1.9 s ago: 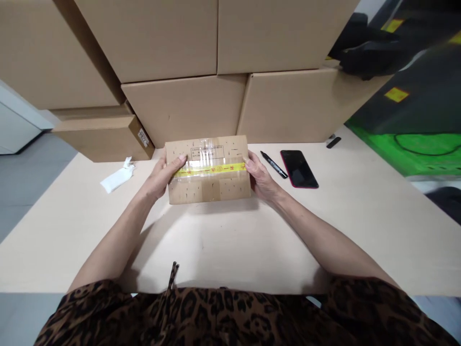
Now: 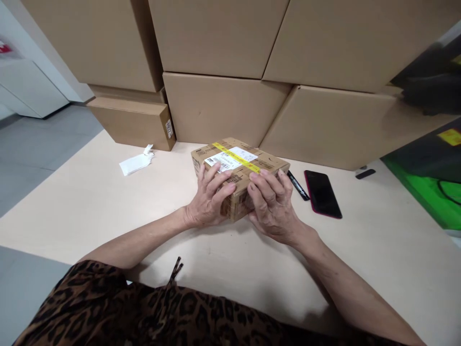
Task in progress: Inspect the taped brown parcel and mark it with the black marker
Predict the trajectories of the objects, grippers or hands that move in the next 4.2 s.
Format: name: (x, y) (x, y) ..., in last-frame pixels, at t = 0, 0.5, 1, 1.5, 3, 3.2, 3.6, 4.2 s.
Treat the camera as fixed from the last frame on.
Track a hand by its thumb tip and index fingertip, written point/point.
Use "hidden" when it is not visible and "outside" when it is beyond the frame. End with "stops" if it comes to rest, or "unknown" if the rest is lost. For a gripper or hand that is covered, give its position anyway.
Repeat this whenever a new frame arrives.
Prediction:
brown cardboard parcel with yellow tape: (238, 173) (246, 183) (248, 180) (255, 181) (250, 167) stops
left hand: (230, 207)/(236, 186) (234, 213)/(227, 171) (236, 207)/(255, 174) (239, 208)/(247, 157) (230, 194)/(216, 153) (227, 184)/(220, 155) (221, 176)/(223, 156) (212, 173)/(209, 148)
right hand: (253, 202)/(250, 187) (255, 218)/(273, 167) (248, 209)/(258, 175) (249, 221)/(287, 150) (302, 162)/(288, 140) (303, 170)/(293, 137) (286, 186)/(293, 136) (289, 196)/(291, 139)

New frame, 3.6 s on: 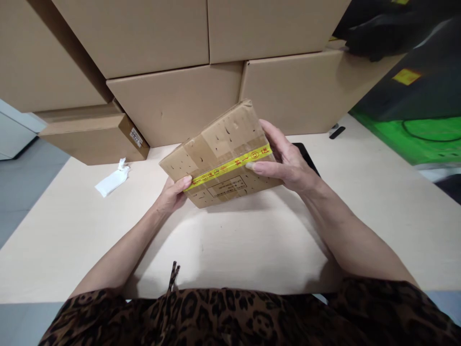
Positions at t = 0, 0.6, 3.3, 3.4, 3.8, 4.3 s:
brown cardboard parcel with yellow tape: (222, 159) (219, 160) (228, 145) (232, 147) (226, 164) (226, 171)
left hand: (190, 176)/(194, 155) (179, 175)/(177, 150) unknown
right hand: (250, 170)/(250, 118) (253, 180)/(246, 123) (238, 185)/(257, 118) (238, 183)/(256, 116) (242, 199)/(251, 126) (242, 177)/(259, 120)

